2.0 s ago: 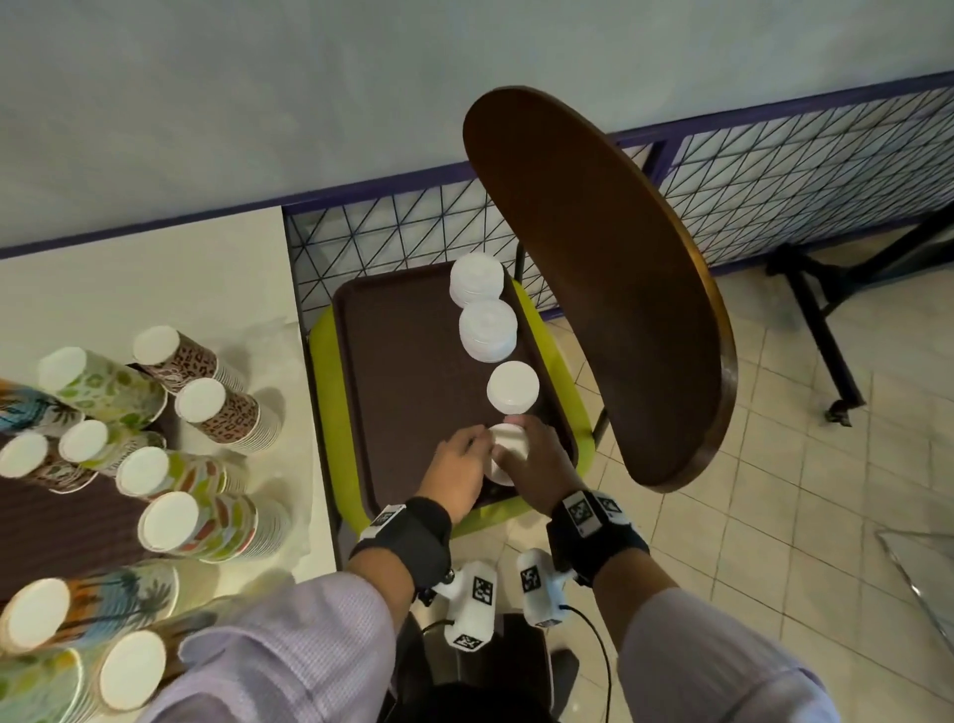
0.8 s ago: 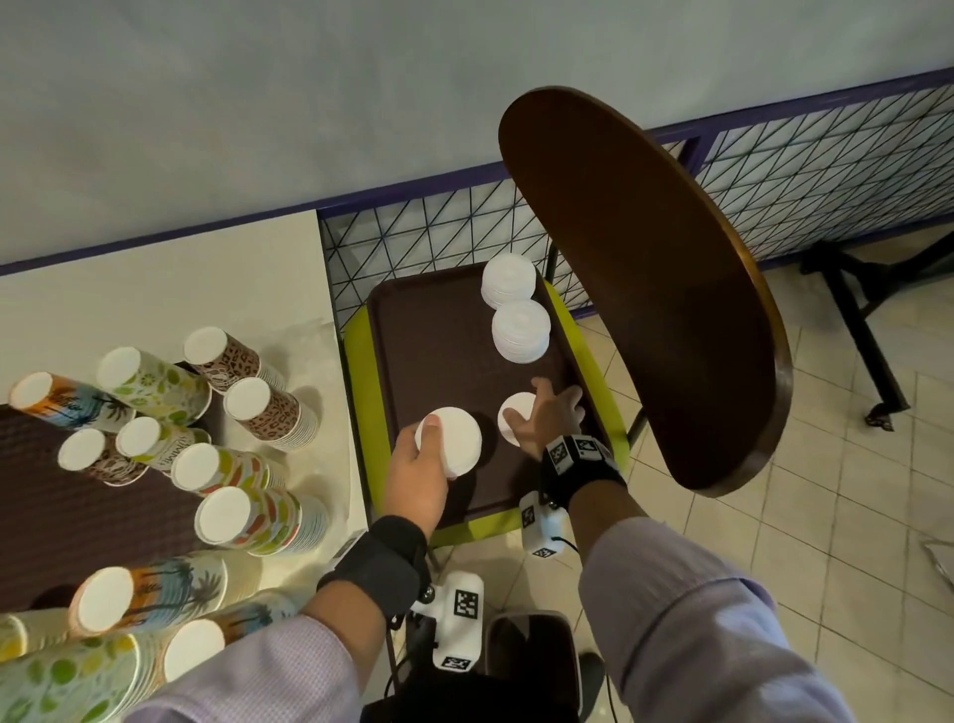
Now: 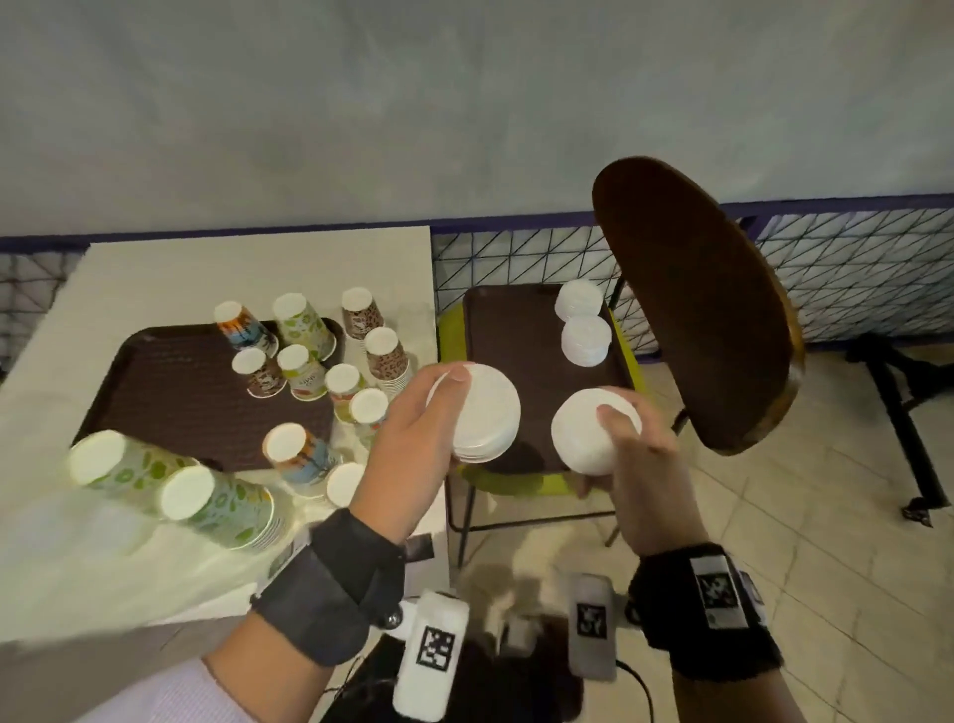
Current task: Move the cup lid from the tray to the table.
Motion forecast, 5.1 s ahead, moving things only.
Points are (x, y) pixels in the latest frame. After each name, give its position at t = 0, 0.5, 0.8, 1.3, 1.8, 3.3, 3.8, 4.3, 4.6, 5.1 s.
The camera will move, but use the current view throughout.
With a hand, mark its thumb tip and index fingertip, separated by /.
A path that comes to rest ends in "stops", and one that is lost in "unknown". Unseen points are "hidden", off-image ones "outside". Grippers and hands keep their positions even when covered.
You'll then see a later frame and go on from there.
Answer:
stack of white cup lids: (477, 411) (45, 557) outside outside outside outside stops
stack of white cup lids: (593, 431) (276, 542) outside outside outside outside stops
left hand: (456, 366)/(475, 365) outside/(25, 499) outside outside outside (137, 575)/(111, 570) (555, 413)/(537, 376) (558, 351)/(535, 333) (557, 341)/(539, 329) (582, 326)/(552, 322)
right hand: (603, 403)/(598, 390) (277, 514)/(246, 494) outside outside outside/(9, 459) (286, 552)/(262, 574) (618, 424)/(630, 406) (592, 378)/(611, 352) (596, 344)/(610, 327) (588, 337)/(605, 322)

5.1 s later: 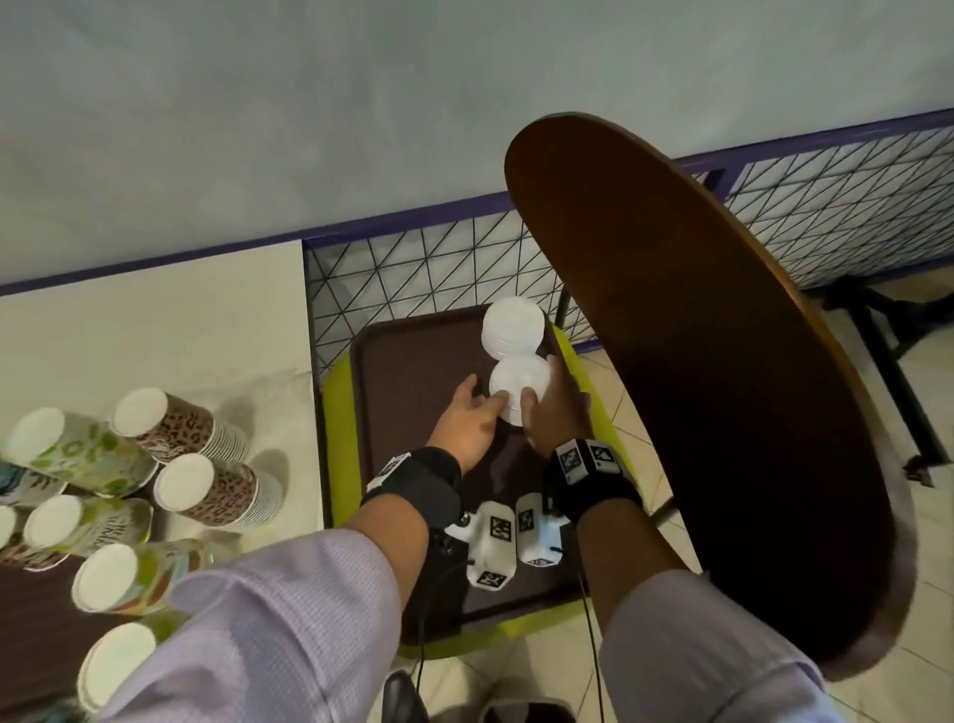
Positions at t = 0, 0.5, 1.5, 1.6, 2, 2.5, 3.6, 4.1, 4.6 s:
stack of translucent cup lids: (519, 386) (498, 396) (425, 404) (424, 407) (425, 411) (420, 432) hidden hidden hidden
stack of translucent cup lids: (513, 328) (513, 328) (505, 355) (503, 367) (507, 393) (515, 439) outside hidden hidden
left hand: (513, 387)/(476, 371) (507, 367)/(488, 398) (427, 374)/(409, 392) (427, 376)/(411, 393) (429, 380)/(410, 399) (417, 401)/(403, 418) unknown
right hand: (527, 389)/(549, 359) (507, 396)/(511, 368) (484, 368)/(500, 341) (490, 364)/(498, 354) (501, 382)/(533, 336) (502, 430)/(523, 397) unknown

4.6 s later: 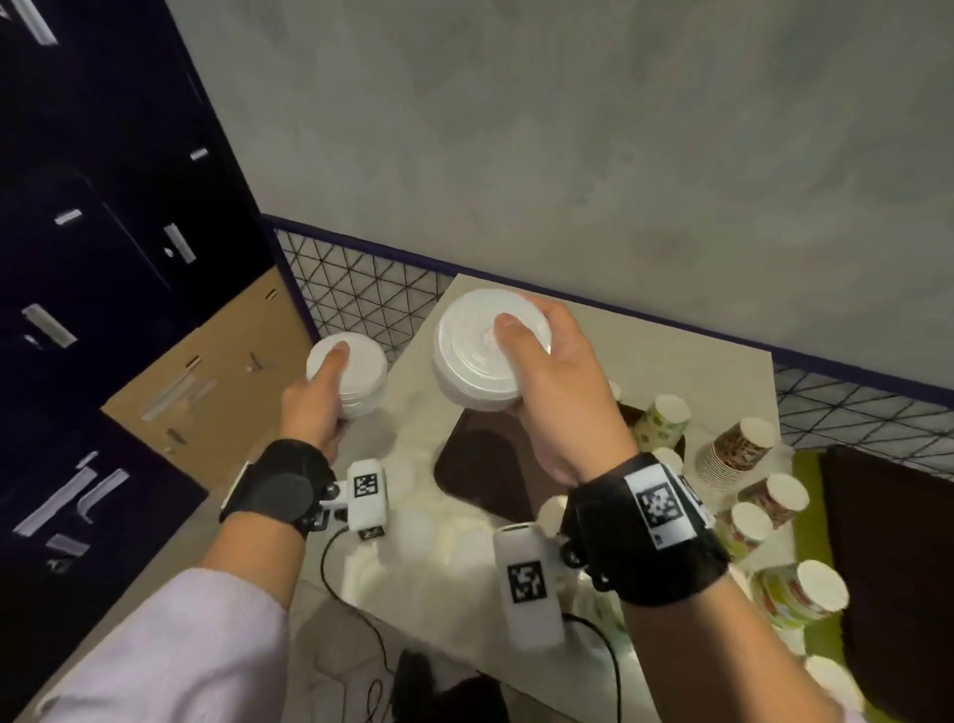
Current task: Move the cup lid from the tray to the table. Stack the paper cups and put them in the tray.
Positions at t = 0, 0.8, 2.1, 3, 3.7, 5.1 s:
stack of translucent cup lids: (347, 373) (379, 409) (382, 425) stops
stack of translucent cup lids: (490, 347) (441, 388) (425, 398) hidden (432, 404) (432, 404)
stack of lime-print paper cups: (555, 517) (555, 517) (555, 517) (555, 517) (548, 542) (593, 503)
left hand: (345, 345)/(336, 369) (386, 385)/(381, 407) (380, 407)/(368, 413) (458, 380)/(460, 367) (531, 504)/(546, 523) (588, 567)/(583, 507)
right hand: (502, 320)/(503, 298) (446, 372)/(459, 366) (432, 409)/(438, 380) (516, 421)/(494, 385) (540, 546)/(545, 489) (618, 501)/(632, 443)

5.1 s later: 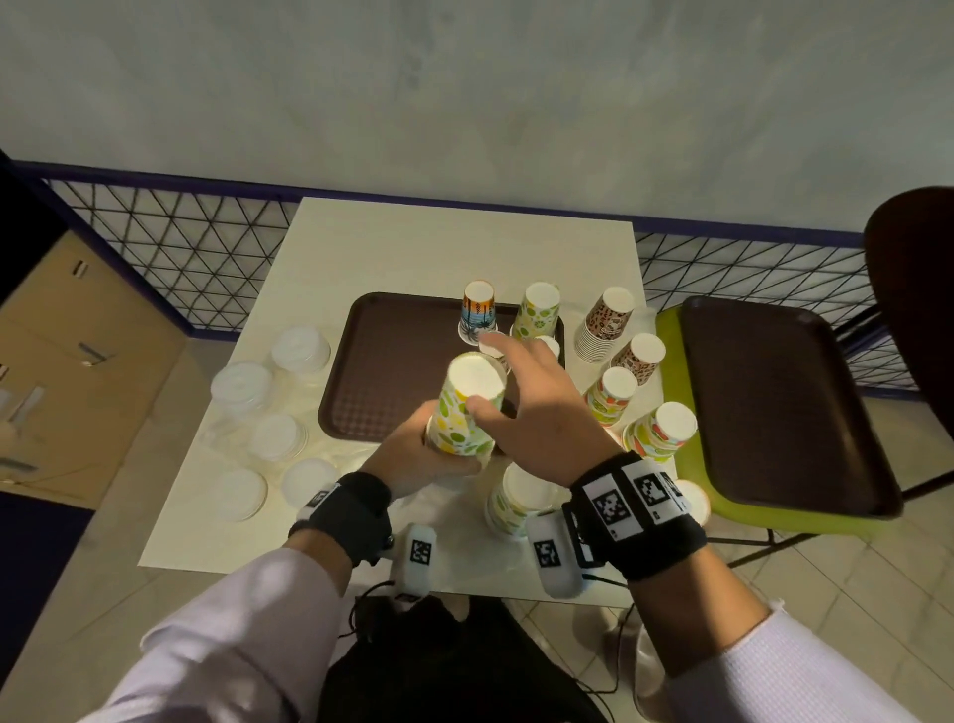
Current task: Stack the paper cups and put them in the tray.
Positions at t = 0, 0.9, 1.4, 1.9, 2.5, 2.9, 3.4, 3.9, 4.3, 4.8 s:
stack of lime-print paper cups: (465, 408) (397, 383) (389, 403) (359, 384) (340, 319) (370, 276) (381, 263) (417, 243) (475, 215) (572, 188)
stack of lime-print paper cups: (520, 498) (522, 496) (522, 495) (501, 469) (589, 281) (585, 221) (553, 269) (526, 319) stops
left hand: (477, 468)/(466, 413) (424, 449)/(423, 402) (404, 466)/(416, 413) (379, 446)/(386, 398) (369, 374)/(368, 340) (406, 328)/(395, 299) (415, 307)/(397, 277) (450, 291)/(436, 259) (495, 276)/(484, 238) (503, 309)/(478, 246)
right hand: (480, 400)/(485, 339) (490, 520)/(523, 464) (480, 517)/(513, 486) (463, 503)/(513, 453) (512, 292)/(573, 287) (538, 235)/(590, 233) (523, 277)/(566, 264) (524, 258)/(571, 222) (489, 260)/(505, 214) (530, 230)/(578, 195)

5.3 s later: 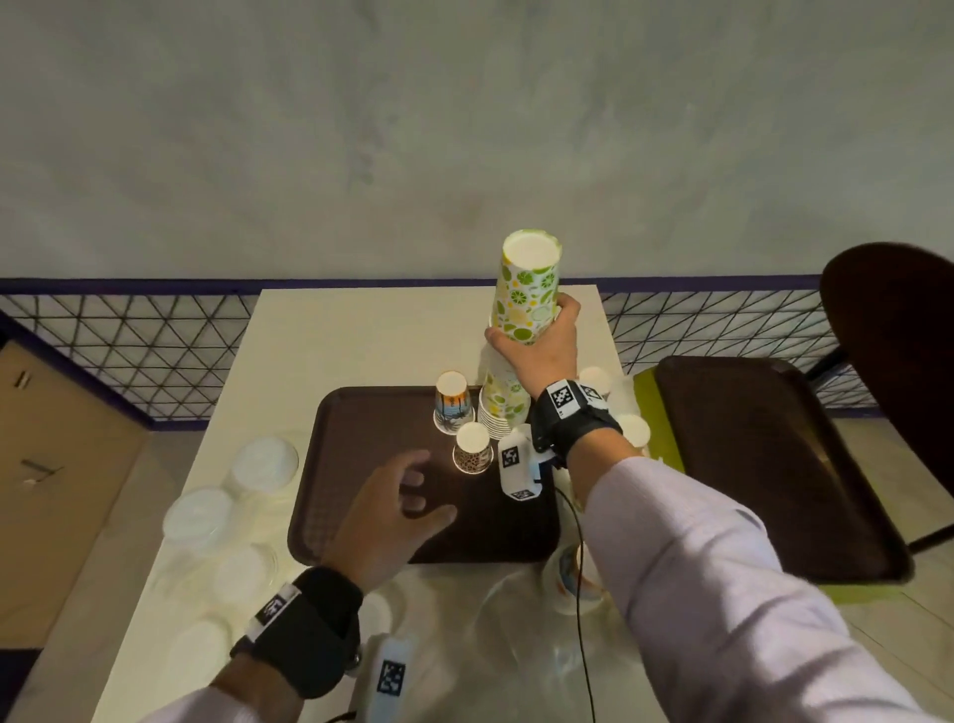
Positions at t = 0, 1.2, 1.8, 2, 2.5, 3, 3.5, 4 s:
stack of lime-print paper cups: (523, 310) (509, 347) stops
stack of beach-print paper cups: hidden (580, 570) (577, 593) (574, 599) (554, 582) (532, 567) (532, 569) (544, 579)
stack of beach-print paper cups: (574, 575) (574, 575) (574, 575) (574, 575) (574, 575) (574, 575) (670, 626) (626, 612)
left hand: (454, 511)/(431, 456) (586, 615)/(583, 551) (576, 606)/(571, 566) (574, 610)/(568, 559) (540, 589)/(550, 551) (551, 621)/(543, 563) (549, 619)/(537, 565) (559, 619)/(544, 574)
right hand: (485, 331)/(544, 297) (585, 578)/(596, 530) (581, 615)/(584, 556) (579, 618)/(581, 562) (555, 609)/(553, 539) (728, 673)/(808, 629) (624, 645)/(669, 602) (614, 661)/(647, 594)

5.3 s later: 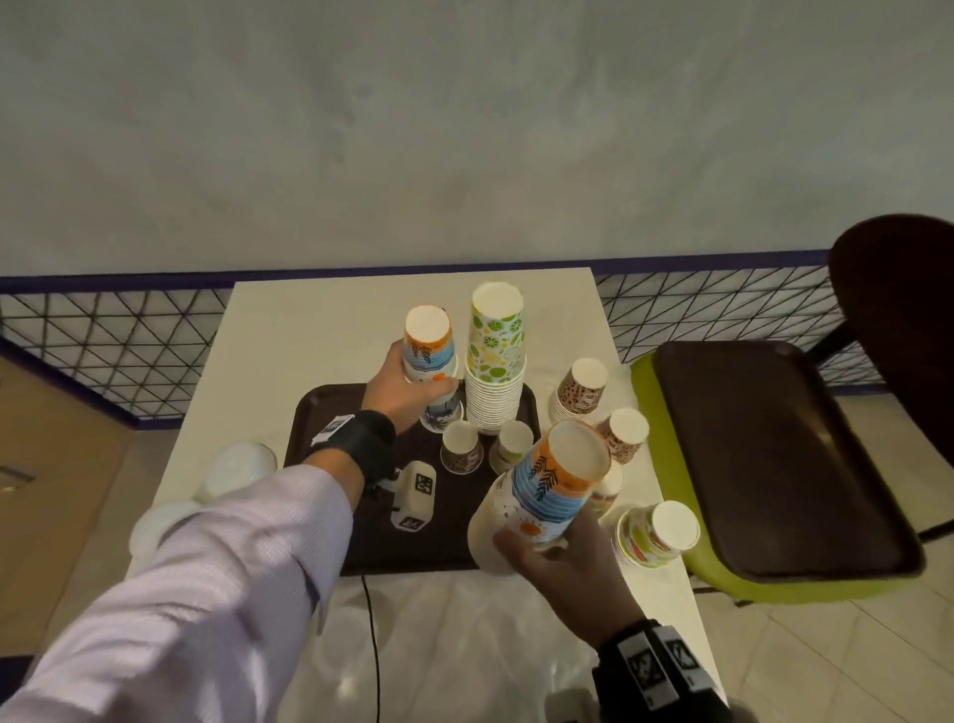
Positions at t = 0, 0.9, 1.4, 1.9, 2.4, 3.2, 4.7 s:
stack of beach-print paper cups: (431, 358) (439, 397) stops
stack of beach-print paper cups: (540, 495) (554, 422) (463, 380) (406, 283) (427, 348) (437, 345) (437, 345)
stack of colorful fruit-print cups: (591, 489) (591, 489) (591, 489) (591, 489) (591, 489) (595, 490) (549, 491)
stack of colorful fruit-print cups: (654, 532) (654, 532) (654, 532) (654, 532) (654, 532) (649, 536) (740, 547)
left hand: (457, 383)/(424, 346) (504, 500)/(505, 406) (499, 427)/(471, 371) (449, 324)/(402, 291) (462, 394)/(400, 359) (633, 524)/(604, 458) (592, 520)/(565, 477)
right hand: (499, 537)/(527, 480) (518, 472)/(543, 412) (509, 425)/(508, 366) (587, 494)/(584, 481) (648, 516)/(657, 478) (619, 557)/(647, 510) (693, 588)/(702, 532)

